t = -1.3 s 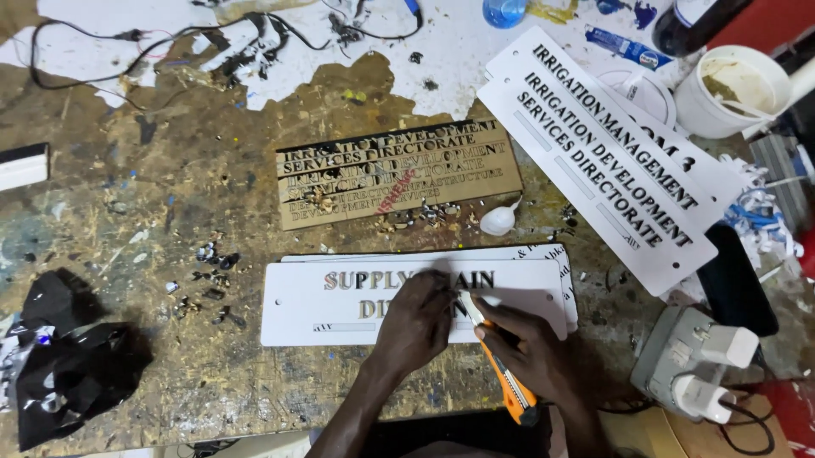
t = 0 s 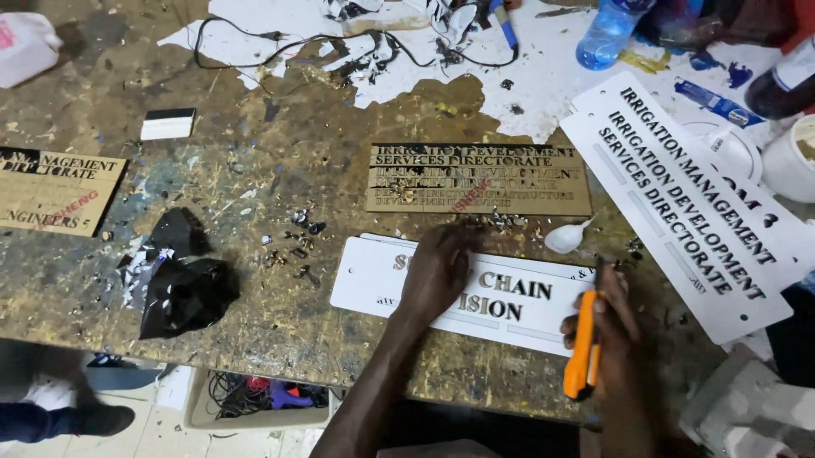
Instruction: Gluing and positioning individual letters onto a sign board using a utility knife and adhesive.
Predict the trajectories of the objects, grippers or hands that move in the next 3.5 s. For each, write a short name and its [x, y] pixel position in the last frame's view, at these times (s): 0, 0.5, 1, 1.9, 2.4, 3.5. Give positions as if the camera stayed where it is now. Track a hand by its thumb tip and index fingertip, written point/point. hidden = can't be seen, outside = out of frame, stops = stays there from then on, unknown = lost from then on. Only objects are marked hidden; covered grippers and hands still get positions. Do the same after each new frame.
orange utility knife: [585, 341] [545, 345] [536, 354] stops
left hand: [465, 251]/[482, 235] [486, 291]/[492, 283] [494, 294]/[497, 279] [496, 293]/[498, 280] [494, 301]/[508, 285] [496, 289]/[501, 278]
right hand: [597, 301]/[605, 264] [524, 319]/[524, 286] [522, 309]/[528, 277] [526, 324]/[530, 294] [524, 315]/[527, 283] [526, 318]/[529, 287]

